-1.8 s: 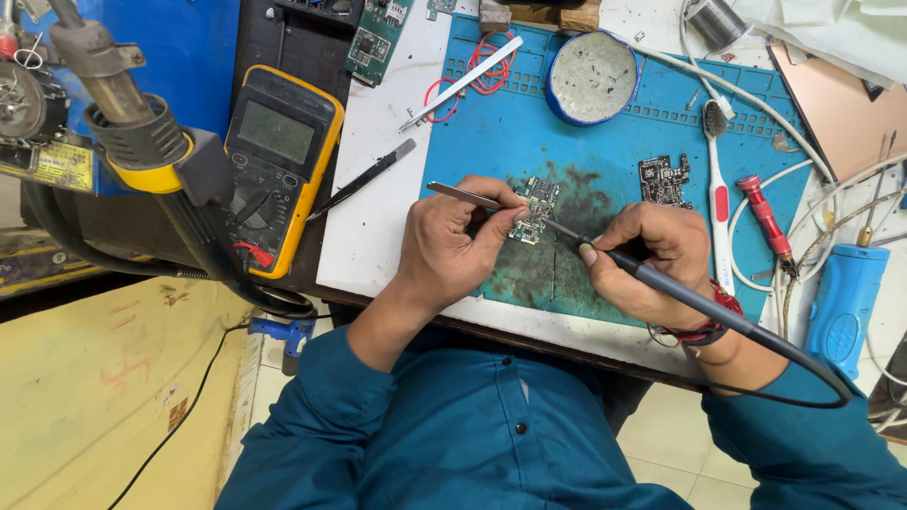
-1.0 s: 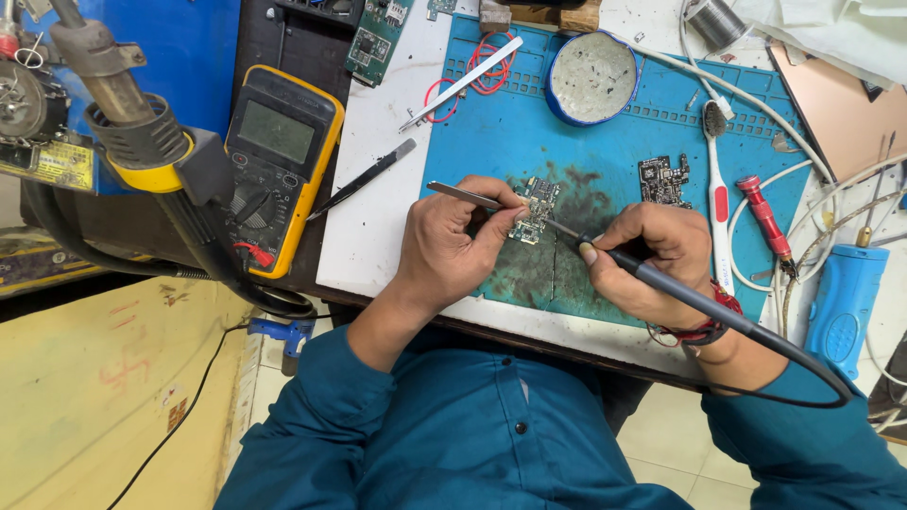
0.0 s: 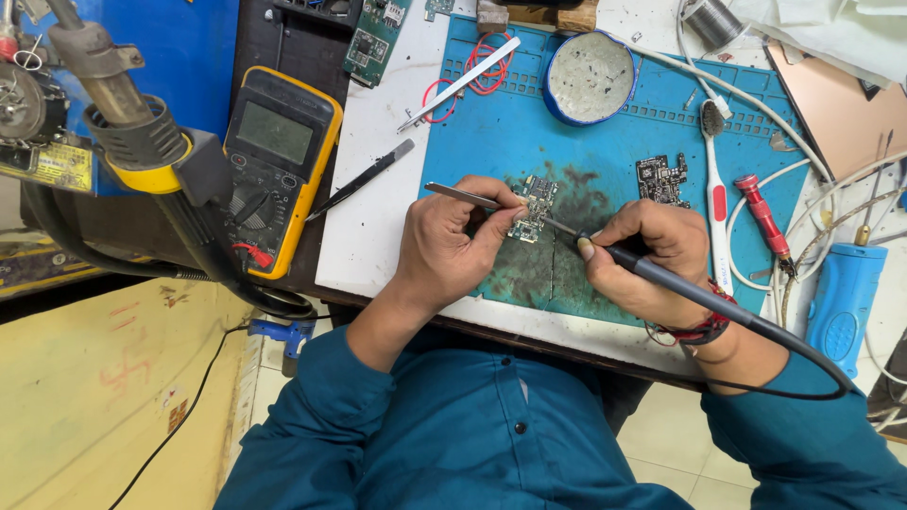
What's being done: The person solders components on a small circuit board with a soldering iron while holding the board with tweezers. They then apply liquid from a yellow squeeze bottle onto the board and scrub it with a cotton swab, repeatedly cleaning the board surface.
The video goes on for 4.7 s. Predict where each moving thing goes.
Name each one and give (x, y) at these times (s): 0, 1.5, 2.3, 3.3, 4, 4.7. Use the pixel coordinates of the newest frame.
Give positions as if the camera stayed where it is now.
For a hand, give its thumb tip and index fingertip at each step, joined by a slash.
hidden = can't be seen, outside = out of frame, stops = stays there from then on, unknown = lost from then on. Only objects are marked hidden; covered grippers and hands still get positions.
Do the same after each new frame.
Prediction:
soldering iron with grey handle: (655, 272) (653, 269) (654, 270) (654, 268) (654, 267) (692, 250)
right hand: (586, 248)/(606, 246) (585, 246)/(603, 243) (586, 245)/(605, 243) (587, 244)/(607, 242) (590, 241)/(610, 239) (628, 195)/(648, 209)

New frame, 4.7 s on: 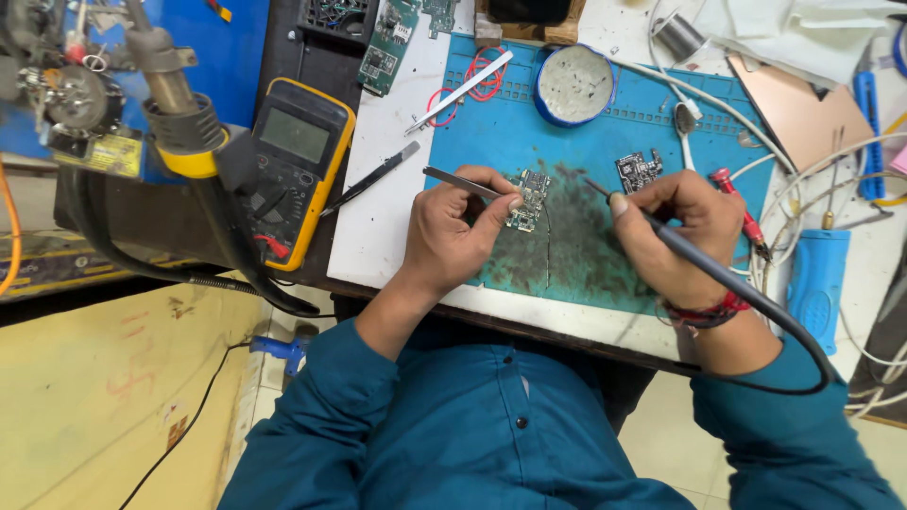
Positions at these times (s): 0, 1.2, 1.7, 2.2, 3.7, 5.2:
soldering iron with grey handle: (677, 244) hidden hidden outside stops
plain steel tweezers: (468, 186) (386, 345) (428, 291) (444, 153) (428, 168) (428, 168)
yellow squeeze bottle: hidden outside outside outside (645, 228) (391, 112)
left hand: (516, 199)/(509, 193) (444, 337)/(430, 327) (451, 298)/(440, 287) (443, 187)/(424, 163) (534, 233)/(518, 170) (431, 175)/(351, 135)

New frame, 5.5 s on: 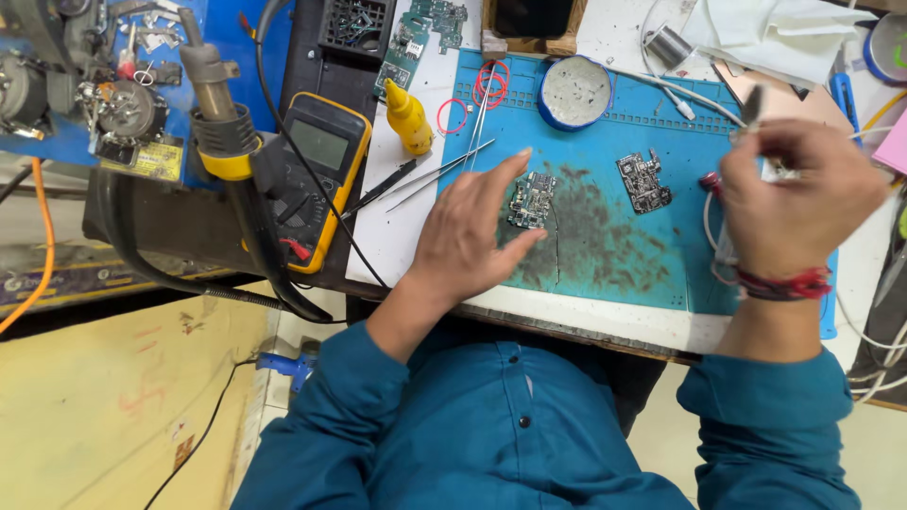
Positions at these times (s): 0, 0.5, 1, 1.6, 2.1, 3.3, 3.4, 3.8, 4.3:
small green circuit board: (531, 200) (533, 207) (537, 211) (538, 212) (537, 211) (539, 212) (539, 211) (538, 209) (540, 218)
white and red toothbrush: (748, 125) (622, 188) (628, 221) (631, 220) (633, 221) (632, 228) (633, 225) (652, 187) (631, 233)
left hand: (536, 236)/(519, 154) (539, 243)/(534, 152) (543, 249)/(537, 175) (546, 245)/(538, 187) (544, 246)/(538, 189) (545, 245)/(538, 191) (545, 245)/(538, 190) (545, 248)/(540, 171) (543, 260)/(546, 181)
right hand: (747, 144)/(746, 147) (594, 194)/(587, 168) (580, 229)/(568, 216) (582, 227)/(575, 214) (582, 228)/(575, 216) (580, 226)/(576, 213) (585, 218)/(582, 207) (607, 180)/(605, 169) (570, 235)/(587, 226)

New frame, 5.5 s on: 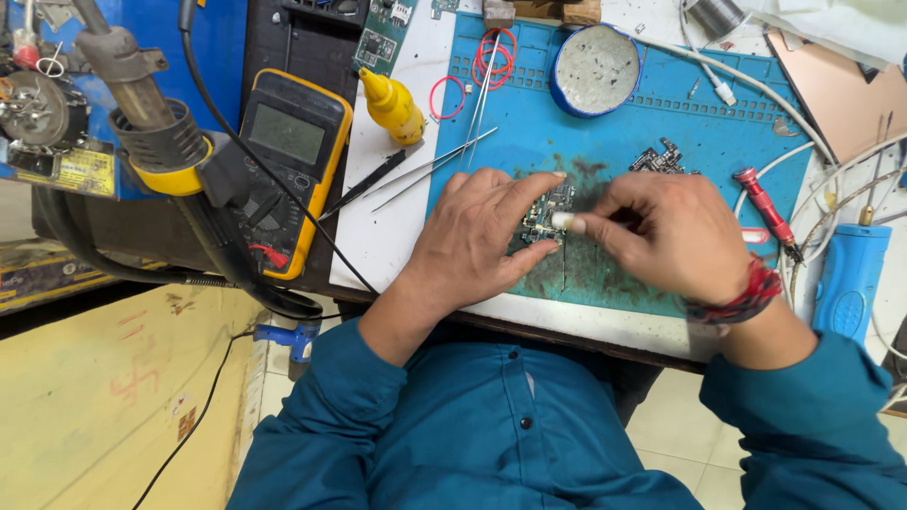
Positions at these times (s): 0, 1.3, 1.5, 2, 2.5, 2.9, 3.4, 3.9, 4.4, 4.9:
white and red toothbrush: (652, 228) (656, 226) (657, 225) (655, 225) (662, 216) (658, 215) (663, 198) (656, 224) stops
right hand: (576, 222)/(606, 215) (575, 229)/(604, 223) (577, 223)/(606, 217) (579, 218)/(610, 215) (576, 218)/(609, 217) (580, 205)/(611, 203) (607, 178)/(621, 168) (595, 226)/(583, 215) (589, 229)/(577, 220) (586, 236)/(571, 222)

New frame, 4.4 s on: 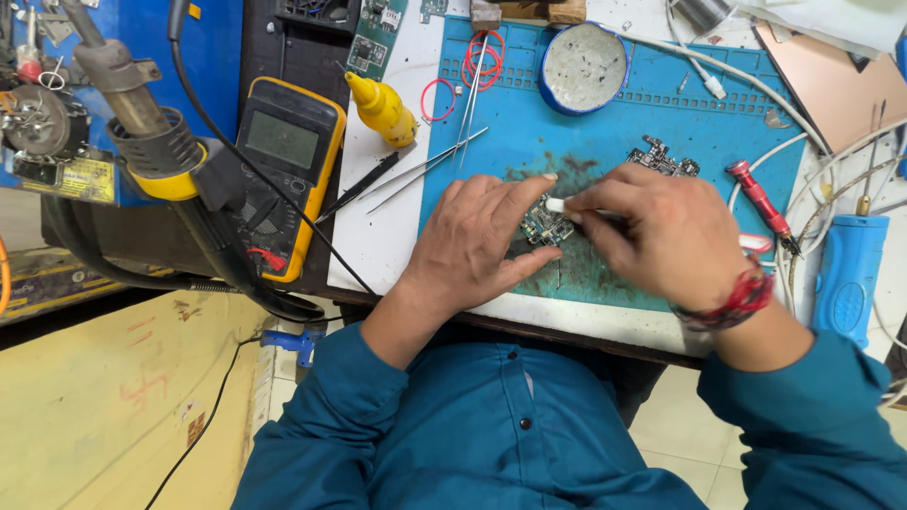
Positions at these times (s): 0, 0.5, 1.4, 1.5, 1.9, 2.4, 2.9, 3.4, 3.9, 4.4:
small green circuit board: (546, 224) (543, 223) (547, 223) (545, 220) (541, 217) (539, 214) (532, 205) stops
yellow squeeze bottle: (381, 111) (381, 111) (381, 111) (381, 111) (381, 111) (381, 111) (381, 111) (419, 140) (467, 197) (471, 198)
white and red toothbrush: (652, 222) (652, 224) (674, 196) (667, 196) (665, 196) (661, 199) (657, 190) stops
left hand: (556, 256)/(549, 174) (552, 255)/(547, 175) (551, 253)/(553, 191) (550, 255)/(553, 203) (550, 252)/(548, 207) (546, 251)/(542, 210) (410, 151)/(319, 108) (431, 142)/(407, 88) (432, 187)/(464, 153) (438, 188)/(467, 155)
right hand: (585, 227)/(573, 219) (582, 234)/(567, 220) (612, 168)/(615, 156) (612, 166)/(618, 153) (608, 166)/(617, 152) (601, 171)/(610, 157) (600, 161)/(606, 145) (600, 154)/(609, 138) (592, 160)/(599, 146) (592, 161)/(600, 148)

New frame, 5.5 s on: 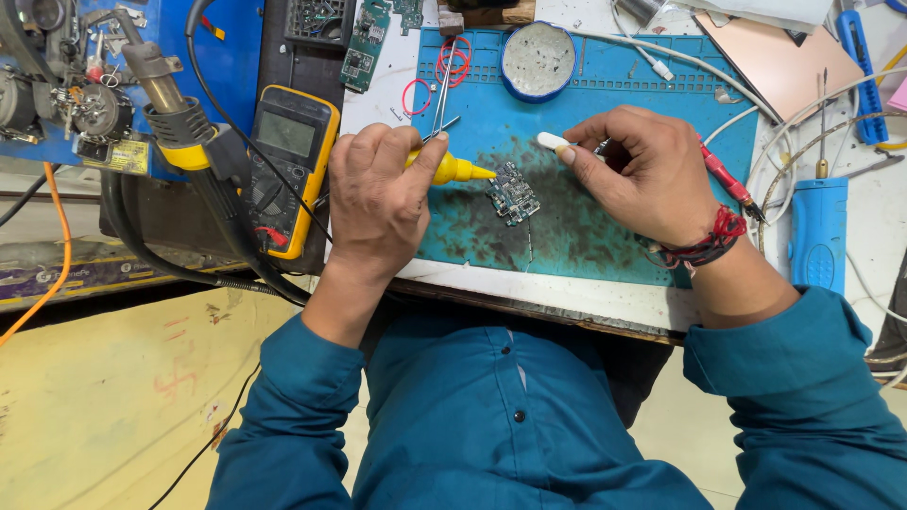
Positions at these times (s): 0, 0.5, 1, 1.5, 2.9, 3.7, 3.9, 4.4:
yellow squeeze bottle: (442, 167) (446, 176) (364, 123) (366, 94) (381, 106) stops
white and red toothbrush: (626, 174) (626, 172) (626, 173) (629, 171) (621, 211) (623, 212) (628, 207) (634, 206)
left hand: (418, 170)/(442, 137) (421, 176)/(449, 145) (401, 134)/(366, 98) (396, 102)/(345, 54) (532, 239)/(519, 163) stops
right hand: (567, 155)/(573, 142) (568, 153)/(577, 139) (567, 155)/(573, 143) (569, 156)/(577, 143) (558, 218)/(555, 207) (561, 218)/(557, 206) (566, 215)/(565, 202) (566, 225)/(562, 214)

